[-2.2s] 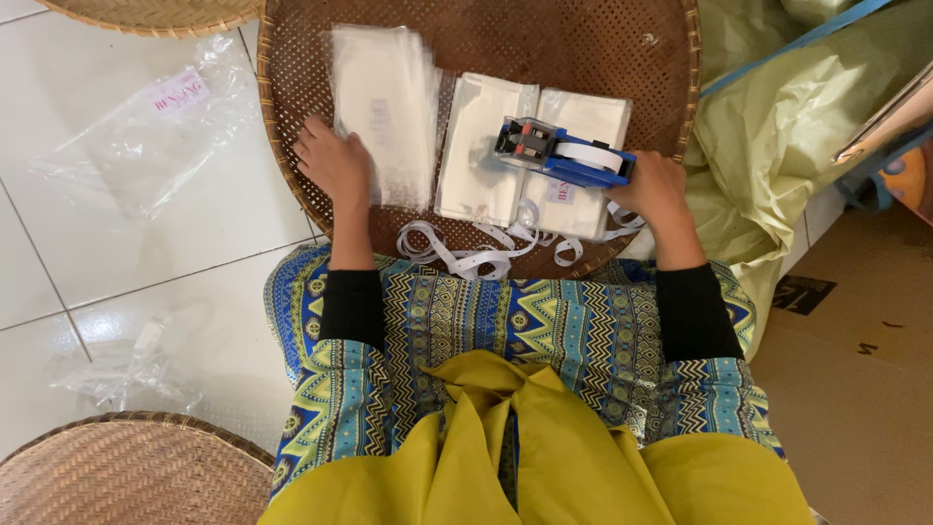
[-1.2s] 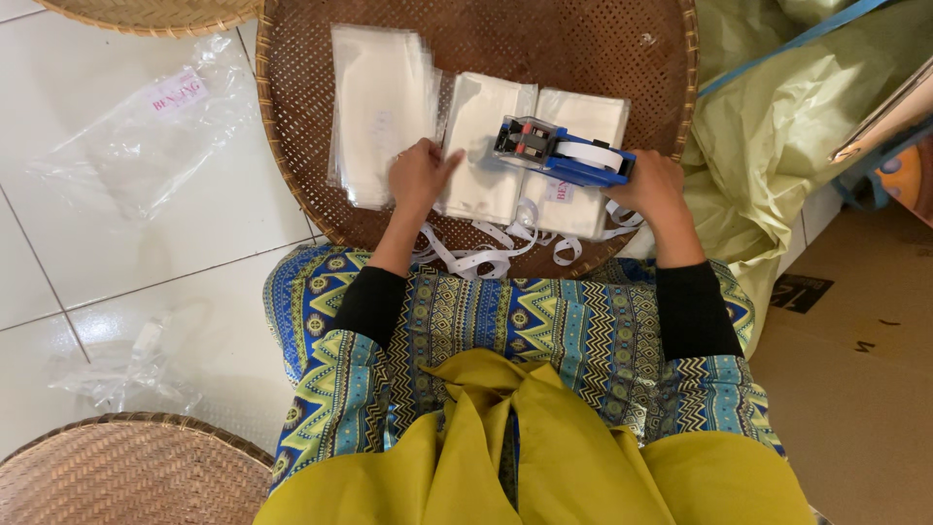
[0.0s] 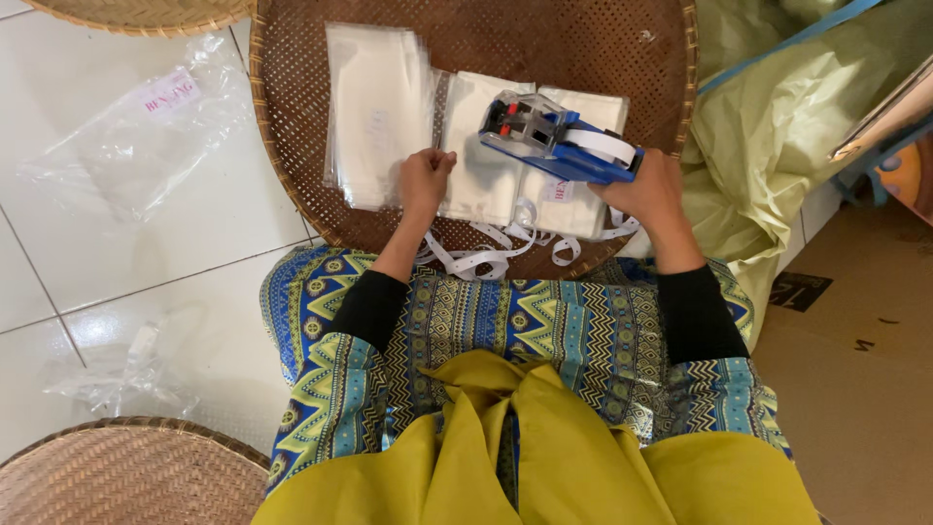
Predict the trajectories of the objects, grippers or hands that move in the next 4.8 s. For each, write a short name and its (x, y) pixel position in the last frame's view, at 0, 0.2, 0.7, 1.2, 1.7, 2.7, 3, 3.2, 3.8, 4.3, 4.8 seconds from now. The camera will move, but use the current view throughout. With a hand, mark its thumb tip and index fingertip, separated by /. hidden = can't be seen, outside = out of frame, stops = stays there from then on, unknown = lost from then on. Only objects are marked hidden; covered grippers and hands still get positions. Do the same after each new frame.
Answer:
blue price label gun: (561, 140) (534, 157) (557, 159) (557, 159) (556, 158) (559, 153) (557, 156) (556, 155) (560, 150) (537, 154) (559, 157)
clear plastic bag: (484, 146) (486, 147) (440, 138) (436, 132) (439, 133) (348, 114) (366, 121) (366, 121) (366, 121) (366, 121) hidden
clear plastic bag: hidden hidden hidden hidden hidden (481, 146) (481, 146) (481, 146) (480, 141) (488, 144) (400, 126)
left hand: (454, 155)/(449, 163) (455, 156)/(450, 164) (412, 139)/(409, 148) (402, 137)/(399, 142) (408, 135)/(405, 140) (318, 127)/(303, 116) (475, 163)/(432, 135) (460, 170)/(429, 166) (445, 155)/(436, 159) (459, 161)/(448, 167) (375, 131)/(370, 139)
right hand: (591, 182)/(614, 162) (575, 192)/(593, 171) (597, 187)/(606, 170) (596, 190)/(605, 169) (597, 193)/(606, 171) (600, 191)/(607, 170) (594, 194)/(603, 174) (595, 193)/(600, 174) (595, 187)/(605, 165) (576, 184)/(589, 162) (593, 193)/(612, 174)

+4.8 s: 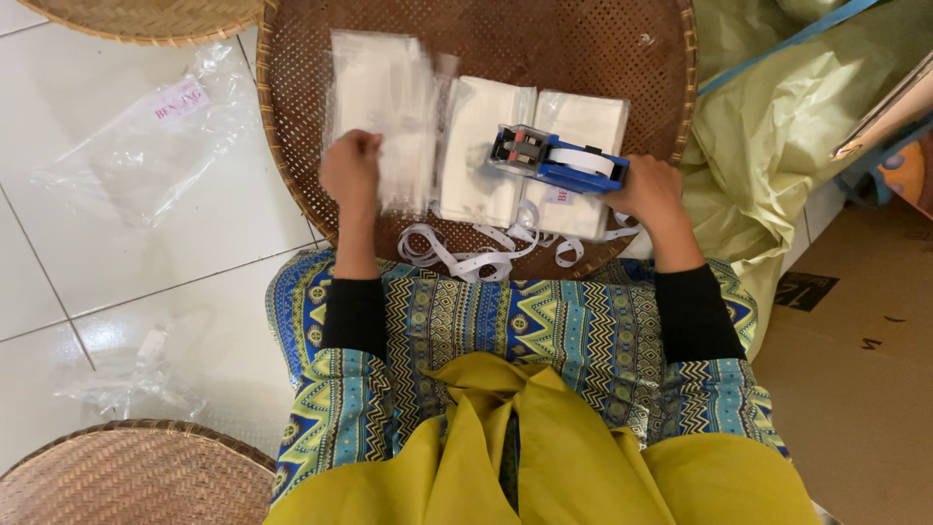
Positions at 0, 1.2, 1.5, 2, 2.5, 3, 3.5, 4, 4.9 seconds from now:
clear plastic bag: (404, 131) (377, 124) (377, 124) hidden hidden hidden hidden hidden hidden
clear plastic bag: (484, 152) (484, 146) (486, 148) (457, 135) (382, 128) (382, 128) (382, 128) (382, 128) hidden
clear plastic bag: hidden hidden hidden hidden (483, 151) (488, 151) (487, 153) (489, 154) (385, 135)
left hand: (379, 137)/(374, 144) (448, 161)/(439, 165) (451, 162)/(446, 170) (420, 148)/(425, 150) (448, 148)/(413, 128) (458, 169)/(438, 172) (450, 168)/(438, 162) (456, 168)/(447, 171) (350, 148)/(344, 154)

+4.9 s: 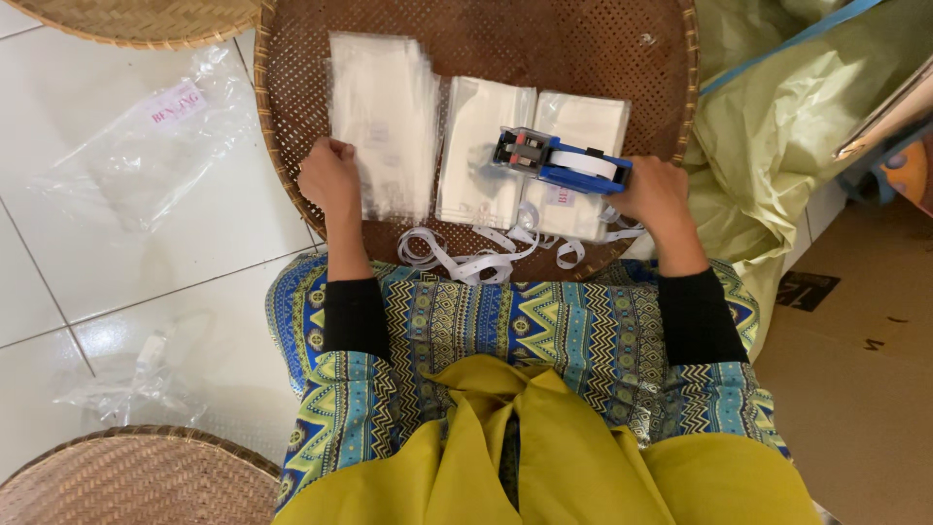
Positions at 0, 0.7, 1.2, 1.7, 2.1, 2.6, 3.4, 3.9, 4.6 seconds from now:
blue price label gun: (563, 162) (563, 158) (564, 156) (560, 143) (564, 156) (571, 157) stops
clear plastic bag: (484, 153) (484, 153) (482, 142) (489, 146) (488, 145) (381, 127) (376, 127) hidden hidden
left hand: (349, 149)/(342, 155) (459, 155)/(435, 148) (439, 153)/(433, 150) (457, 163)/(449, 167) (450, 158)/(443, 162) (351, 138)/(325, 127) (452, 154)/(438, 134) (480, 175)/(449, 138) (457, 135)/(428, 116)
right hand: (601, 192)/(616, 178) (605, 195)/(613, 176) (608, 194)/(613, 173) (591, 181)/(607, 159) (605, 187)/(619, 173) stops

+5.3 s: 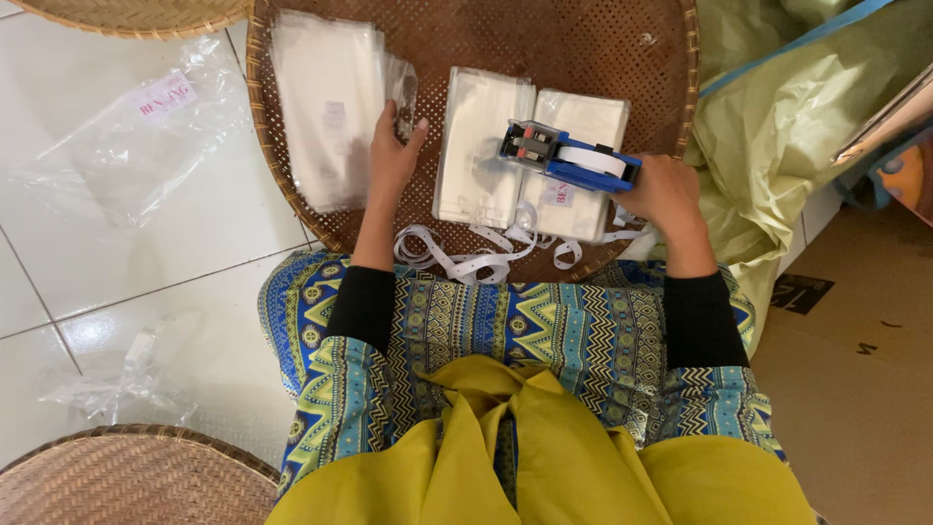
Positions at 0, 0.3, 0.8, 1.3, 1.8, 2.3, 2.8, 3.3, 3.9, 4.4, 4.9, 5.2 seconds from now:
blue price label gun: (570, 156) (571, 157) (572, 156) (569, 155) (543, 153) (562, 151) stops
loose stack of clear plastic bags: (334, 111) (363, 117) stops
clear plastic bag: (484, 147) (484, 147) (481, 139) (485, 143) (491, 144) (443, 118) (373, 118) (370, 117) (370, 117) (370, 117) (370, 117) hidden
clear plastic bag: hidden hidden hidden hidden hidden hidden (484, 145) (484, 145) (486, 145) (489, 145) (487, 140) (405, 104)
left hand: (431, 121)/(392, 96) (454, 148)/(430, 125) (451, 148)/(436, 155) (451, 150)/(443, 155) (458, 149)/(449, 155) (414, 130)/(410, 138) (341, 124)/(336, 133) (468, 165)/(424, 142) (461, 161)/(445, 167) (466, 158)/(450, 163) (465, 150)/(452, 155) (385, 132)/(373, 139)
right hand: (606, 187)/(616, 169) (606, 188)/(617, 170) (606, 189)/(618, 171) (605, 191)/(618, 169) (579, 183)/(592, 166) (601, 186)/(617, 169) (604, 187)/(619, 171) (604, 188)/(624, 172) (607, 192)/(617, 168) (595, 183)/(607, 160) (599, 187)/(620, 173) (601, 190)/(617, 173)

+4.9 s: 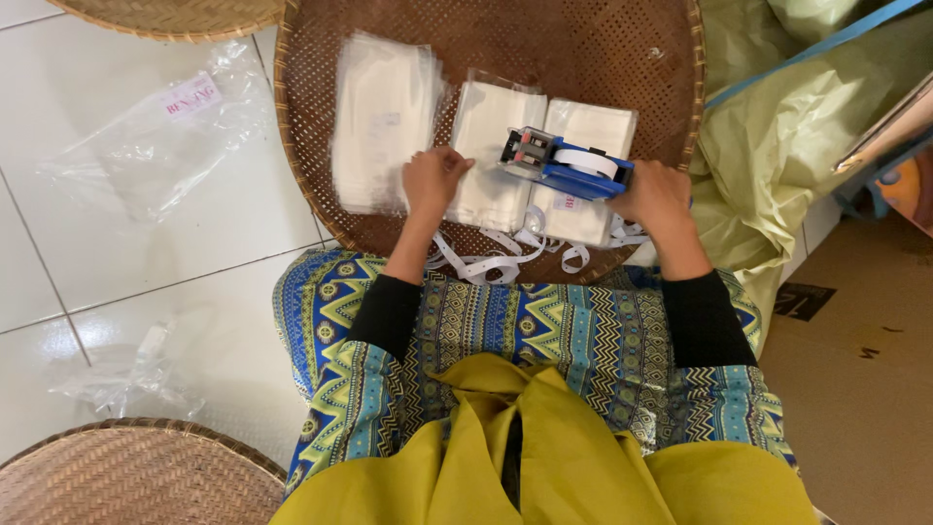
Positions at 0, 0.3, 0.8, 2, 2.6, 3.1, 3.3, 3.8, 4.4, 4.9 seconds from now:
clear plastic bag: (494, 150) (416, 114) (382, 127) (382, 127) (382, 127) (382, 127) hidden hidden hidden hidden
clear plastic bag: hidden (491, 159) (491, 159) (492, 158) (494, 160) (494, 155) (457, 127) (381, 127) stops
left hand: (473, 160)/(460, 165) (396, 140)/(384, 147) (460, 171)/(427, 154) (452, 160)/(444, 164) (458, 162)/(453, 165) (455, 158)/(451, 166) (419, 138)/(412, 145) (395, 122)/(362, 109) (453, 162)/(439, 171) (461, 164)/(451, 169)
right hand: (603, 198)/(624, 185) (606, 201)/(620, 184) (608, 205)/(620, 185) (602, 205)/(615, 188) (590, 194)/(605, 174) (605, 197)/(612, 177) (608, 198)/(616, 178) stops

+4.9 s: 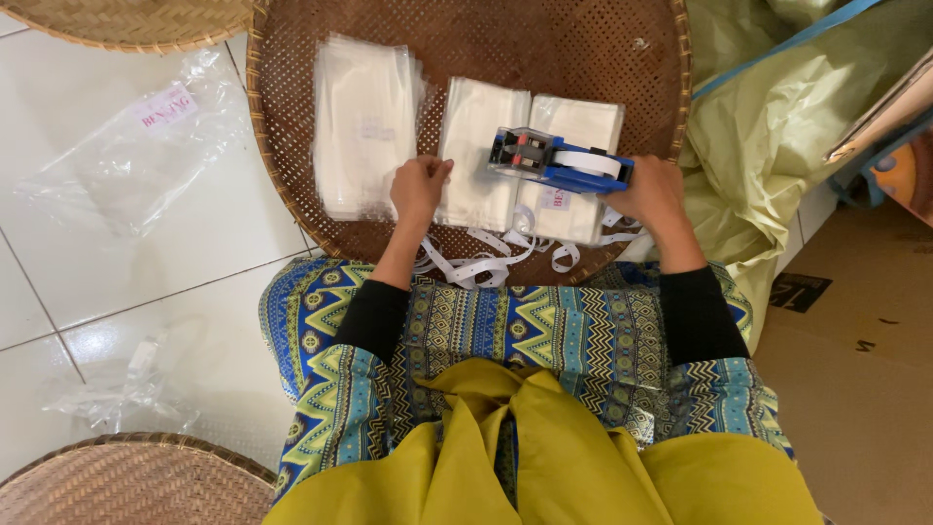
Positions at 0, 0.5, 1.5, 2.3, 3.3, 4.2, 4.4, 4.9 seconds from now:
blue price label gun: (560, 160) (529, 154) (557, 156) (558, 158) stops
clear plastic bag: (481, 153) (484, 154) (389, 114) (368, 127) (368, 127) (368, 127) hidden hidden
clear plastic bag: hidden hidden (481, 155) (481, 155) (484, 149) (454, 129) (370, 128) (368, 128)
left hand: (451, 161)/(442, 166) (453, 160)/(448, 171) (362, 130)/(353, 131) (463, 173)/(441, 148) (450, 154)/(440, 159) (413, 137)/(412, 141) (338, 131)/(324, 129) (458, 173)/(430, 170)
right hand: (596, 192)/(610, 176) (571, 184)/(577, 158) (595, 194)/(607, 176) stops

